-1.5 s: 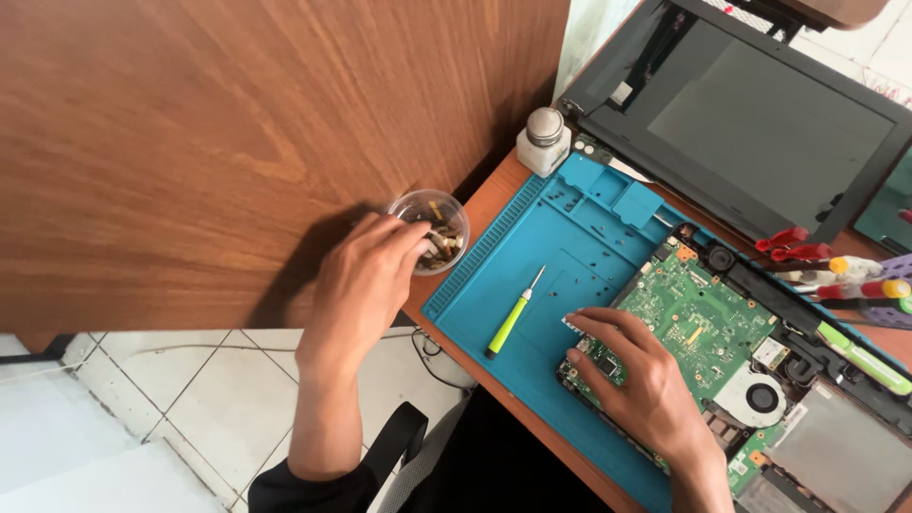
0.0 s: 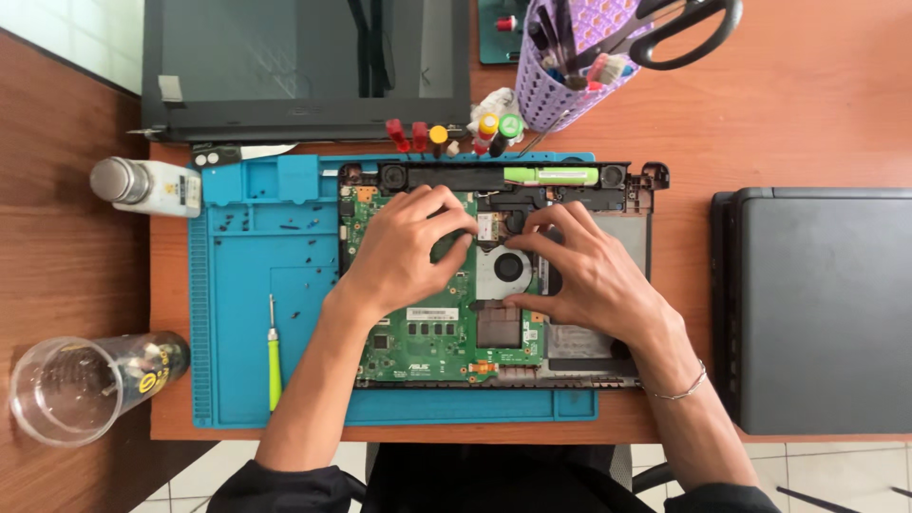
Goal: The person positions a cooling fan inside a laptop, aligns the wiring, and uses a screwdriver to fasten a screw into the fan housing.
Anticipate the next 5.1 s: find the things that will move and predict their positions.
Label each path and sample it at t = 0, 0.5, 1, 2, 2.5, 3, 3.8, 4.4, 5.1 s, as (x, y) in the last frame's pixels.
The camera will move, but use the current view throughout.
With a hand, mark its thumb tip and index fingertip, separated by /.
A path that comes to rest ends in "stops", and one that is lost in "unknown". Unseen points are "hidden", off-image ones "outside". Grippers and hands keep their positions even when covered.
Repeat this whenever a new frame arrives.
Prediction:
left hand: (467, 239)/(465, 234) (457, 251)/(458, 243) (452, 240)/(463, 230) (458, 252)/(456, 243) (455, 261)/(456, 253) (452, 259)/(456, 252) (447, 249)/(460, 241) (462, 259)/(457, 248) (461, 248)/(459, 239)
right hand: (511, 306)/(511, 245) (500, 307)/(510, 250) (500, 308)/(493, 247) (497, 307)/(489, 258) (495, 307)/(480, 267) (494, 306)/(477, 262) (494, 306)/(497, 259) (492, 311)/(492, 253) (493, 308)/(481, 257)

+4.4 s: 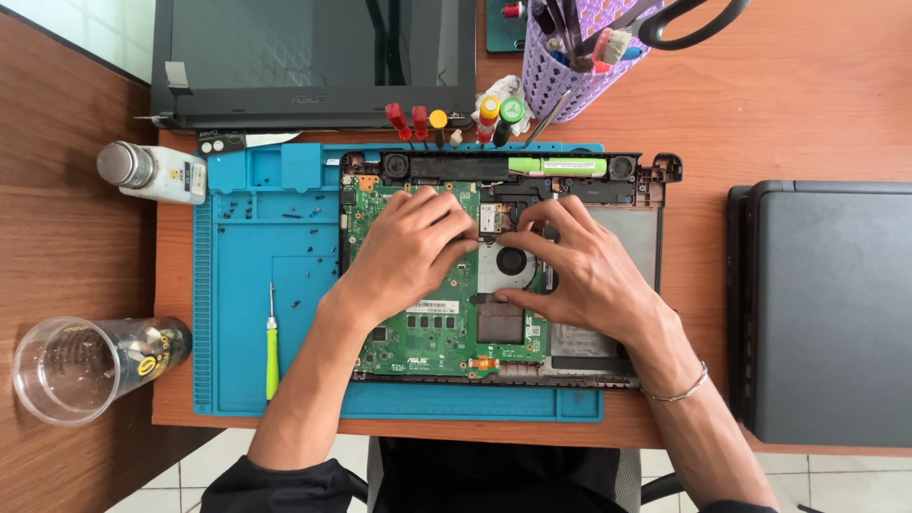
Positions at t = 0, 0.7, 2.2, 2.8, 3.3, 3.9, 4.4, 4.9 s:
left hand: (472, 246)/(466, 235) (471, 235)/(469, 225) (460, 250)/(462, 239) (455, 254)/(465, 255) (450, 251)/(464, 255) (451, 237)/(466, 238) (472, 243)/(470, 234) (475, 236)/(468, 227)
right hand: (501, 299)/(502, 240) (502, 296)/(490, 244) (502, 296)/(493, 239) (500, 291)/(492, 243) (514, 264)/(506, 238) (514, 262)/(506, 240) (519, 260)/(519, 230) (515, 287)/(520, 236)

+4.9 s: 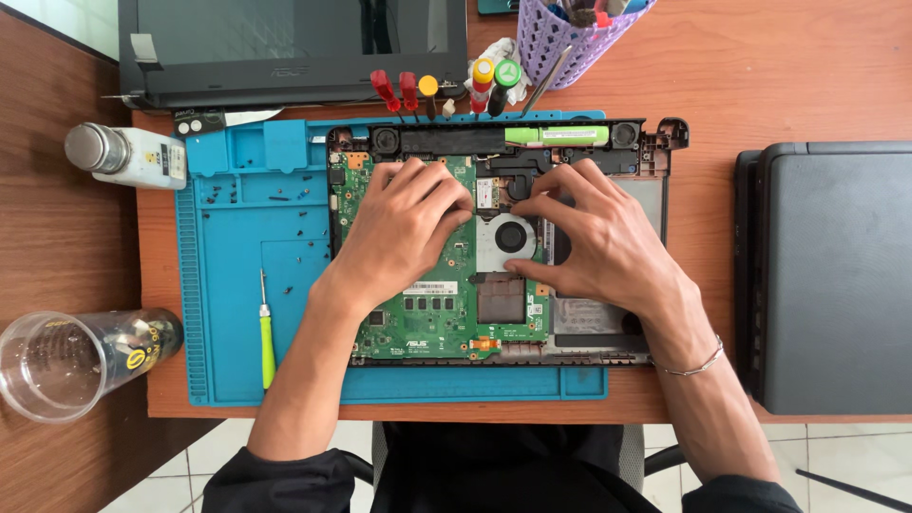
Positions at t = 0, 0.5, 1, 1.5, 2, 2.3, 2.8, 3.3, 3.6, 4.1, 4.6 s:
thin black cable: (482, 217) (480, 212) (477, 211) (479, 210) (476, 205) (475, 204) (476, 204) (471, 205) stops
left hand: (471, 215)/(463, 205) (456, 207)/(452, 203) (460, 211)/(459, 203) (444, 186)/(444, 182) (445, 189)/(445, 183) stops
right hand: (514, 267)/(518, 213) (510, 276)/(505, 215) (508, 274)/(510, 209) (509, 256)/(514, 205) (479, 218)/(480, 201) (482, 217)/(479, 200) (486, 212)/(481, 201) (485, 216)/(478, 203) (483, 218)/(477, 205) (483, 213)/(479, 204) (473, 212)/(475, 199)

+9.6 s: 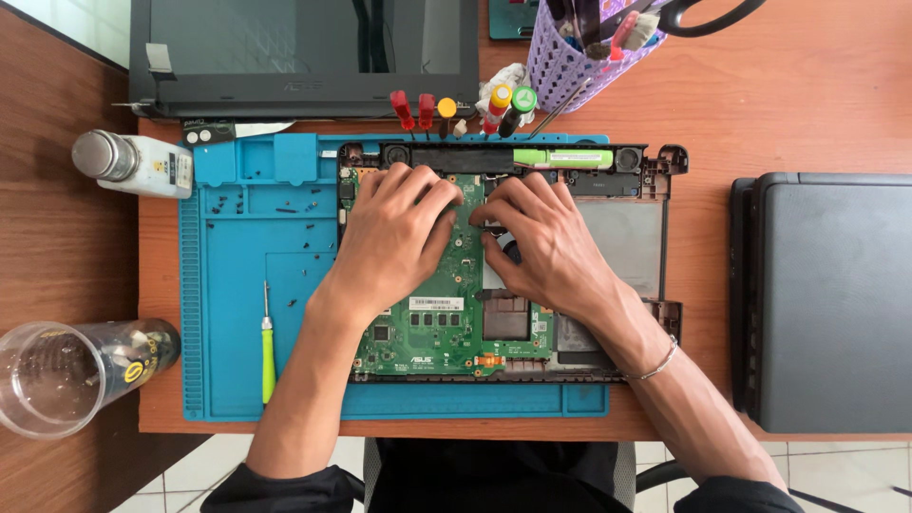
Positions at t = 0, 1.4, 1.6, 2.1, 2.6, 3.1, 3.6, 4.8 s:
thin black cable: (476, 225) (486, 225) (486, 226) (489, 227) (492, 226) (498, 229) stops
left hand: (450, 216)/(455, 199) (456, 231)/(471, 214) (458, 226)/(470, 213) (447, 226)/(478, 201) (451, 227)/(488, 200) (452, 228)/(490, 198) (454, 225)/(492, 197) (459, 225)/(480, 192)
right hand: (488, 242)/(479, 222) (500, 234)/(502, 223) (500, 236)/(501, 222) (504, 231)/(503, 219) (504, 231)/(503, 216) (520, 226)/(515, 216) (531, 233)/(529, 224) (523, 238)/(528, 231)

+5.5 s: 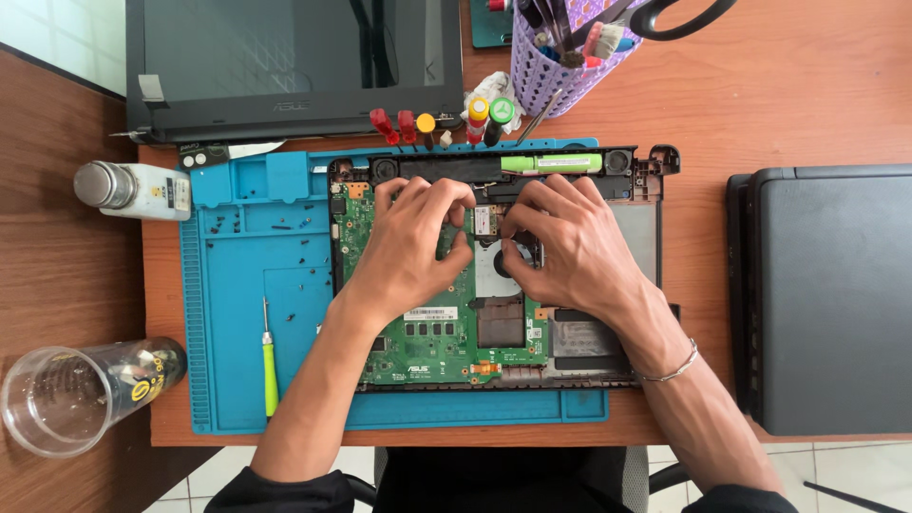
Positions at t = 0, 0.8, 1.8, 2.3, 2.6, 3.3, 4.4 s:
thin black cable: (486, 242) (471, 234) (465, 234) (464, 235) (471, 235) stops
left hand: (458, 239)/(468, 204) (437, 226)/(454, 204) (437, 229)/(455, 203) (435, 232)/(452, 205) (434, 233)/(450, 206) (438, 243)/(454, 231) (440, 242)/(459, 235)
right hand: (509, 245)/(512, 236) (476, 244)/(475, 232) (474, 244)/(472, 230) (468, 241)/(468, 225) (481, 247)/(473, 231) (489, 245)/(486, 236) (491, 248)/(487, 238)

